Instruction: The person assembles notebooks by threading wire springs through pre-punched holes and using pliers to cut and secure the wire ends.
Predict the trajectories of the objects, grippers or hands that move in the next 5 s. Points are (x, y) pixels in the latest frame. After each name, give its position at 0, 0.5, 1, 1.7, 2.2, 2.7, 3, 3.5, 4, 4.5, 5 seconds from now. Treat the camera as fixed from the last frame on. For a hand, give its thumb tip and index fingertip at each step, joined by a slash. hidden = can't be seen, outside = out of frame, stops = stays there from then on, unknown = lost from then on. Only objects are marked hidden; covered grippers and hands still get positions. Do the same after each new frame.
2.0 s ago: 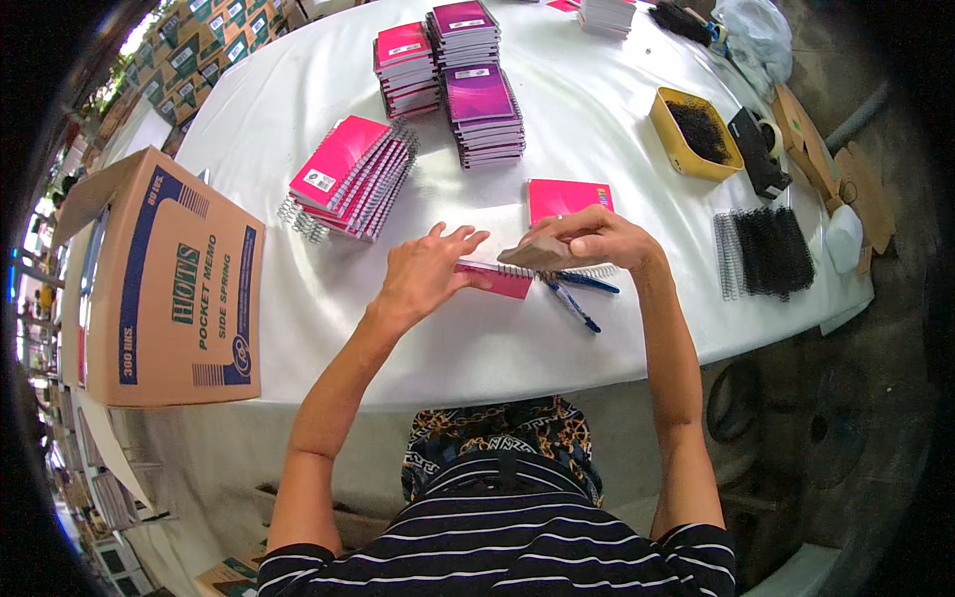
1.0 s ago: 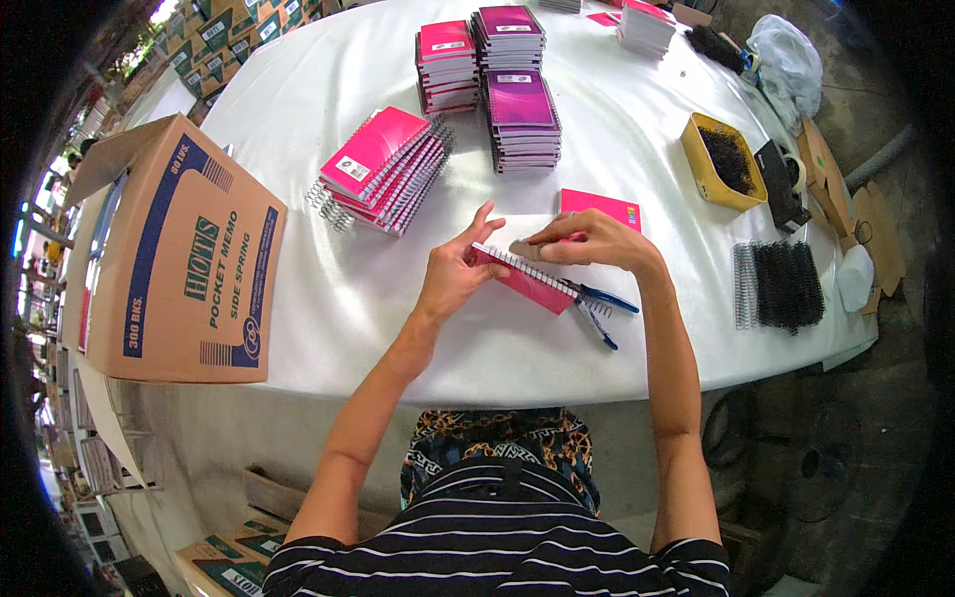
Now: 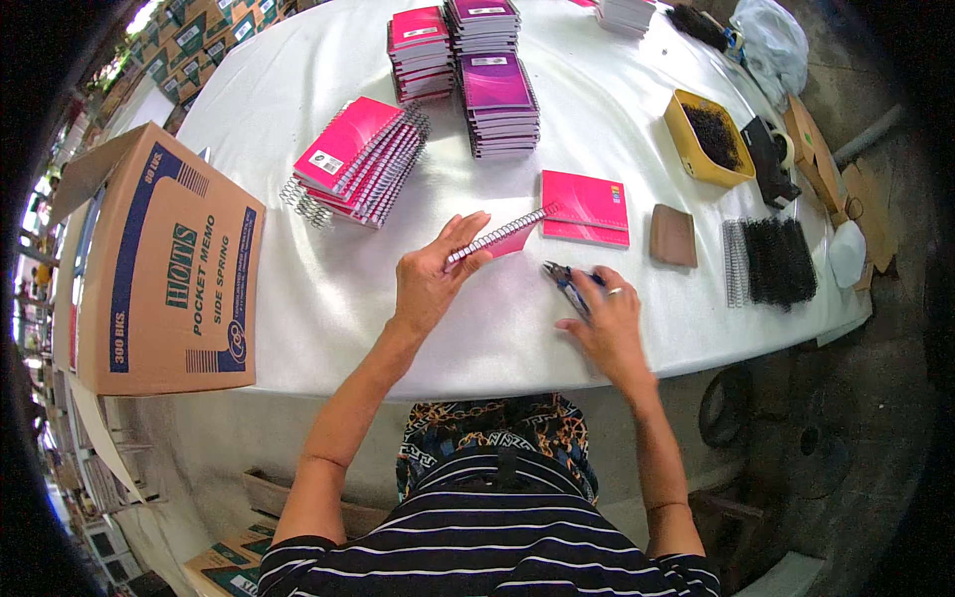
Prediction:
pink pocket notebook: (497, 240) (522, 258) (470, 198) (314, 80) (343, 140) stops
pink pocket notebook: (583, 199) (583, 199) (583, 199) (583, 199) (583, 199) (596, 199) (585, 192) (601, 172) (538, 260) (493, 306) (480, 337)
blue-handled pliers: (569, 284) (531, 313) (558, 290) (593, 285) stops
black wire spring: (501, 233) (523, 252) (488, 207) (282, 93) (380, 157) hidden hidden hidden hidden hidden hidden
left hand: (492, 256)/(481, 214) (517, 278)/(510, 227) (474, 236)/(477, 183) (246, 51)/(302, 33) (344, 129)/(355, 114) (344, 128)/(335, 74) (480, 205)/(483, 152) (547, 268)/(521, 209) (479, 276)/(496, 227) (449, 297)/(464, 262) (459, 404)/(469, 329)
right hand: (567, 315)/(579, 270) (530, 340)/(532, 300) (569, 298)/(555, 281) (324, 114)/(309, 85) (394, 131)/(402, 105) (628, 215)/(649, 216) (612, 206)/(636, 203) (621, 189)/(633, 193) (565, 293)/(597, 250) (529, 364)/(545, 272) (510, 409)/(498, 328)

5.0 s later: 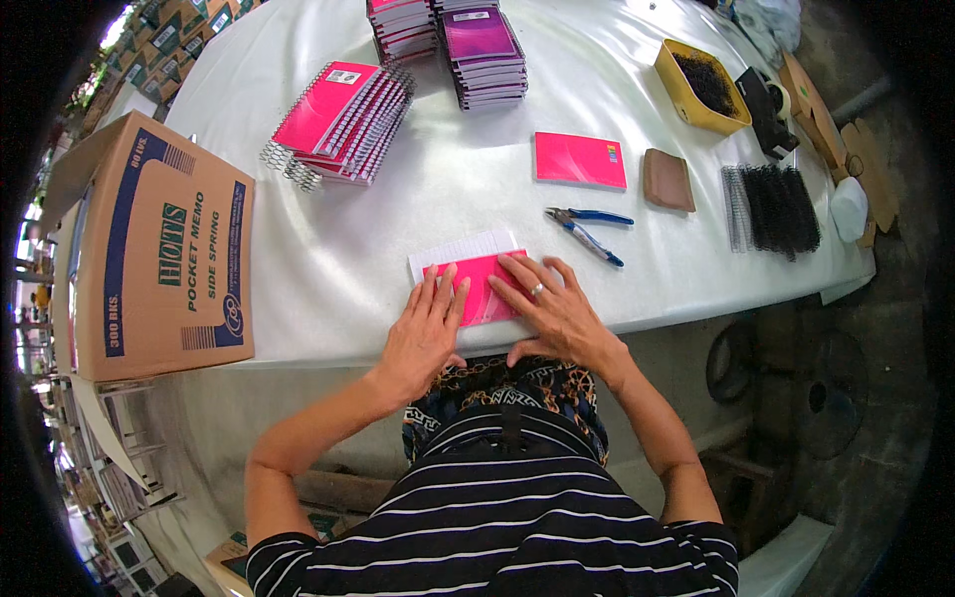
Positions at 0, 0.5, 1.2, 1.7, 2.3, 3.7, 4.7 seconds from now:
pink pocket notebook: (476, 288) (488, 330) (501, 254) (511, 248) (497, 244) (519, 245) (515, 244)
left hand: (460, 361)/(465, 281) (446, 355)/(476, 295) (464, 270)/(462, 200) (477, 246)/(403, 177) (461, 228)/(414, 182) (515, 248)/(546, 203) (533, 247)/(551, 201)
right hand: (513, 363)/(494, 278) (523, 330)/(492, 287) (532, 270)/(543, 232) (515, 259)/(535, 237) (510, 258)/(524, 234) (707, 163)/(722, 164) (570, 240)/(564, 233)

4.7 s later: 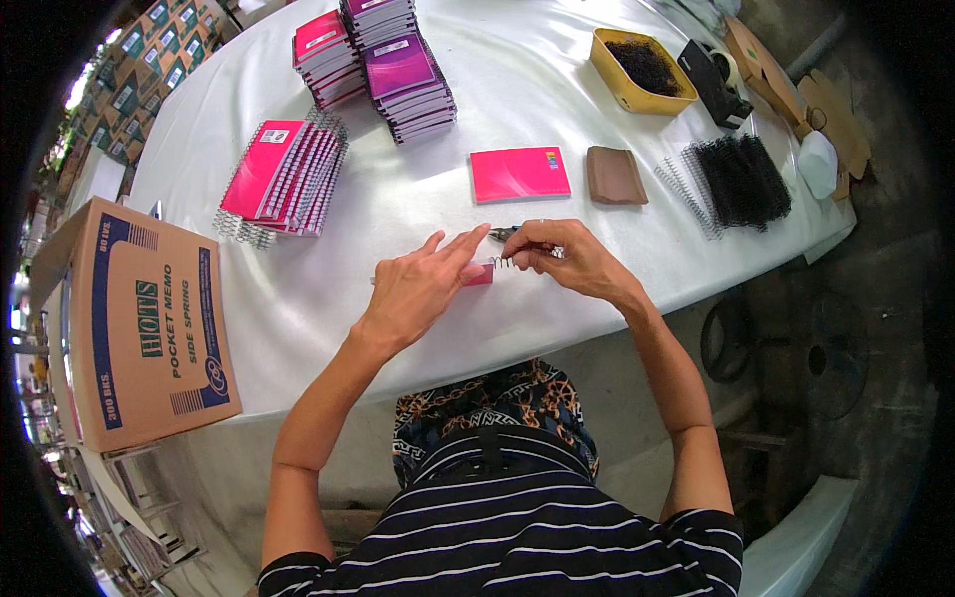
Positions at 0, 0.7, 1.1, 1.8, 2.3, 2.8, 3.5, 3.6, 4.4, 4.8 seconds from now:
pink pocket notebook: (455, 276) (459, 273) (459, 271) (447, 291) (446, 279) (441, 278) (441, 279) (448, 277) (448, 278) (419, 227)
brown rubbing pad: (615, 175) (615, 175) (615, 175) (545, 204) (488, 252) (471, 247) (459, 251) (464, 247) (540, 201) (611, 192)
black wire spring: (530, 257) (552, 254) (541, 264) (533, 275) (521, 280) (517, 269) (488, 279) (488, 269) (462, 266) (429, 230)
left hand: (480, 273)/(490, 224) (466, 280)/(479, 220) (477, 281)/(486, 239) (461, 298)/(470, 230) (457, 286)/(454, 213) (448, 284)/(439, 208) (434, 282)/(392, 214) (435, 280)/(399, 216) (422, 285)/(420, 235) (428, 268)/(426, 219)
right hand: (515, 259)/(509, 253) (507, 265)/(506, 245) (502, 267)/(496, 247) (575, 212)/(552, 202) (525, 252)/(488, 245) (501, 252)/(476, 245) (487, 255)/(468, 244) (498, 242)/(466, 238) (565, 222)/(552, 199) (532, 255)/(532, 220)

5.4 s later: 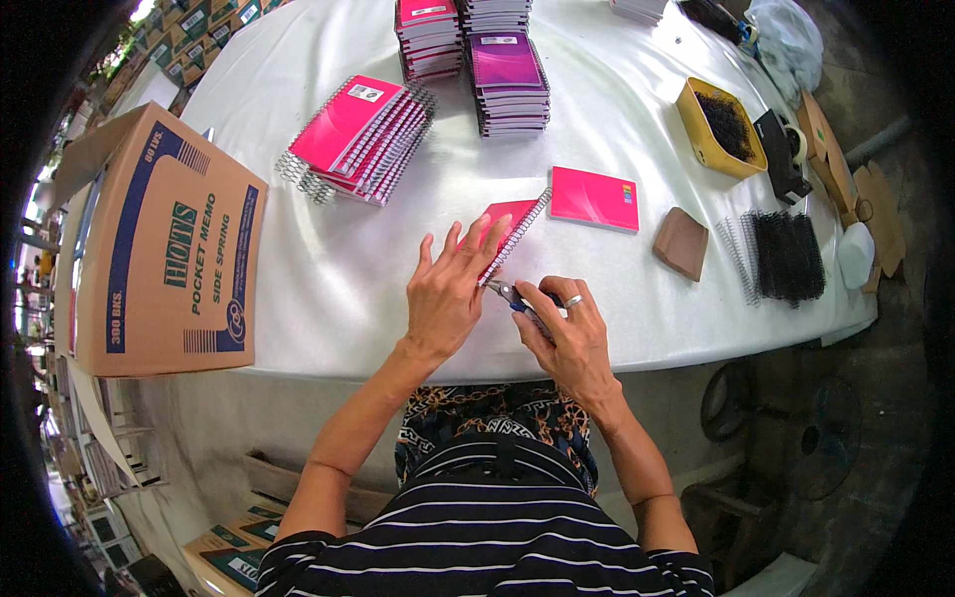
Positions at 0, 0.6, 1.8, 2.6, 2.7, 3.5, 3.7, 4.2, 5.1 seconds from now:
pink pocket notebook: (504, 234) (492, 231) (342, 118) stops
pink pocket notebook: (594, 199) (594, 199) (593, 198) (507, 283) (506, 283) (523, 281) (524, 281) (526, 283) (517, 281)
blue-handled pliers: (521, 300) (516, 308) (594, 277) stops
brown rubbing pad: (680, 243) (680, 243) (680, 243) (680, 243) (680, 243) (680, 243) (680, 243) (680, 243) (663, 229)
black wire spring: hidden hidden hidden hidden hidden hidden (636, 280) (609, 278) (598, 284)
left hand: (490, 272)/(505, 220) (469, 263)/(493, 210) (509, 274)/(492, 195) (507, 292)/(444, 194) (518, 297)/(461, 191) (540, 287)/(551, 238) (539, 282)/(559, 237) (547, 287)/(559, 241) (521, 287)/(542, 234)
right hand: (517, 320)/(523, 287) (519, 299)/(506, 301) (594, 204)/(599, 179) (515, 293)/(537, 274) (517, 293)/(536, 275) (686, 223)/(684, 208) (595, 272)/(592, 251) (582, 289)/(577, 274) (652, 261)/(645, 223)

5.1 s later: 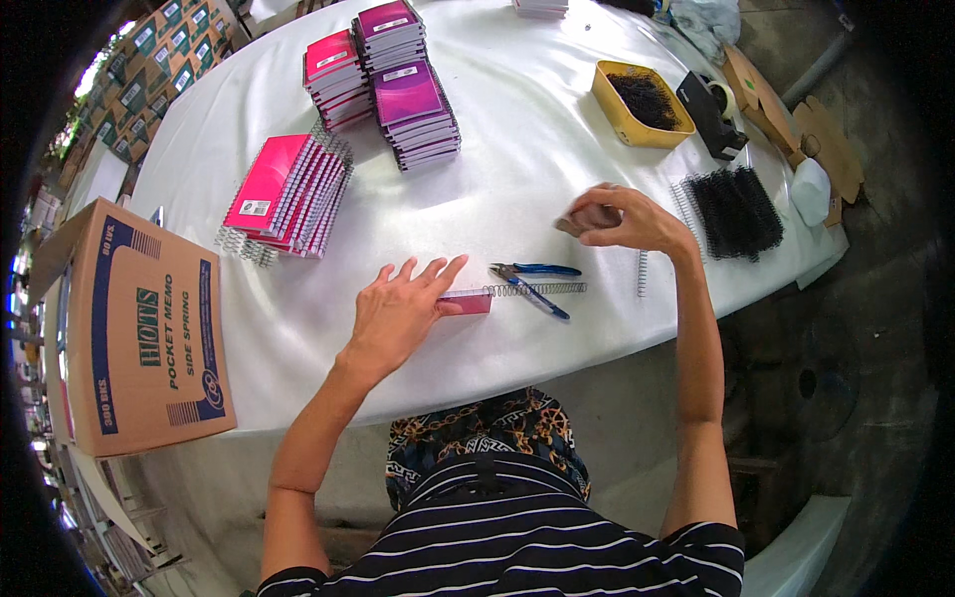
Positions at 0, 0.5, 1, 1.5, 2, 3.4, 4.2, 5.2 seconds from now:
pink pocket notebook: (452, 304) (436, 296) (431, 296) (423, 296) (435, 292) (434, 266) (376, 227) (256, 163)
blue-handled pliers: (530, 281) (530, 281) (530, 281) (530, 281) (530, 281) (439, 321) (397, 308) (406, 290)
brown rubbing pad: (591, 219) (481, 253) (456, 270) (435, 266) (423, 262) (517, 207) stops
black wire spring: (534, 290) (515, 286) (500, 289) (473, 286) (444, 280) (443, 259) (403, 221) (350, 151)
left hand: (461, 309)/(469, 254) (438, 300)/(435, 246) (435, 300)/(428, 246) (416, 299)/(374, 233) (414, 293)/(369, 233) (435, 292)/(421, 241) (400, 257)/(386, 201) (209, 141)/(239, 124)
right hand: (587, 253)/(574, 218) (502, 260)/(471, 252) (487, 264)/(459, 259) (458, 270)/(440, 263) (440, 268)/(418, 262) (461, 338)/(448, 304) (457, 289)/(436, 280) (281, 175)/(253, 165)

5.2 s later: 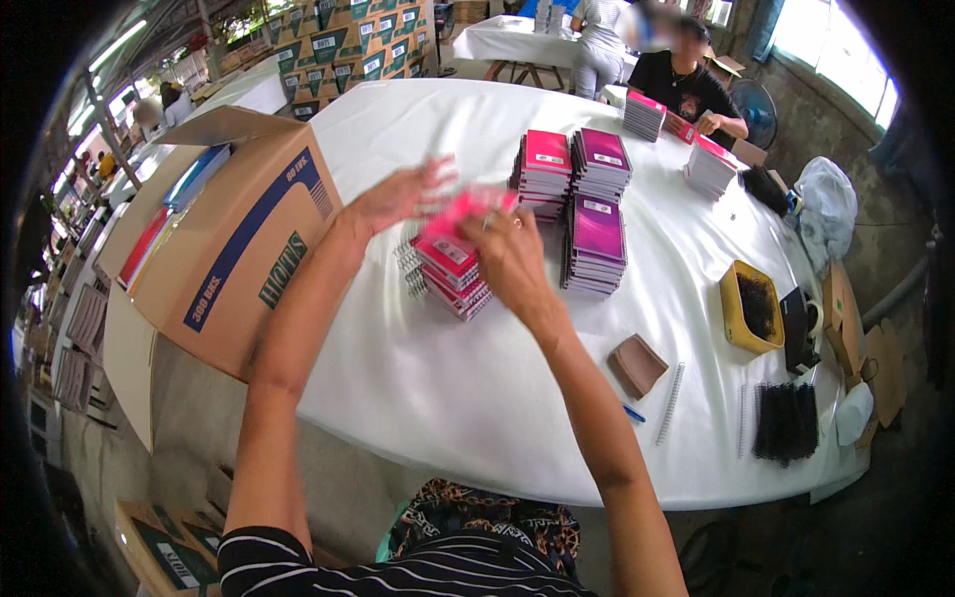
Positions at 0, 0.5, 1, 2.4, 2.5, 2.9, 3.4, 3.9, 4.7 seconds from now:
pink pocket notebook: (470, 216) (535, 271) (588, 339) (570, 307) (554, 287) (493, 232) (455, 235) (463, 244) (462, 254)
blue-handled pliers: (630, 412) (630, 412) (630, 412) (586, 399) (602, 388) stops
black wire spring: (565, 267) (559, 229) (610, 306) (586, 317) (558, 291) (488, 210) (425, 221) (434, 225) (436, 231)
left hand: (433, 164)/(451, 163) (509, 252)/(518, 195) (571, 315)/(579, 295) (567, 339)/(589, 294) (551, 319)/(562, 264) (422, 193)/(480, 162) (433, 231)/(449, 211) (462, 198)/(460, 235) (457, 237)/(460, 254)
right hand: (484, 240)/(468, 216) (590, 278)/(576, 263) (620, 357)/(605, 340) (596, 377)/(577, 389) (597, 377)/(593, 381) (523, 273)/(536, 235) (515, 278)/(520, 259) (483, 272)/(502, 267) (513, 293)/(486, 283)

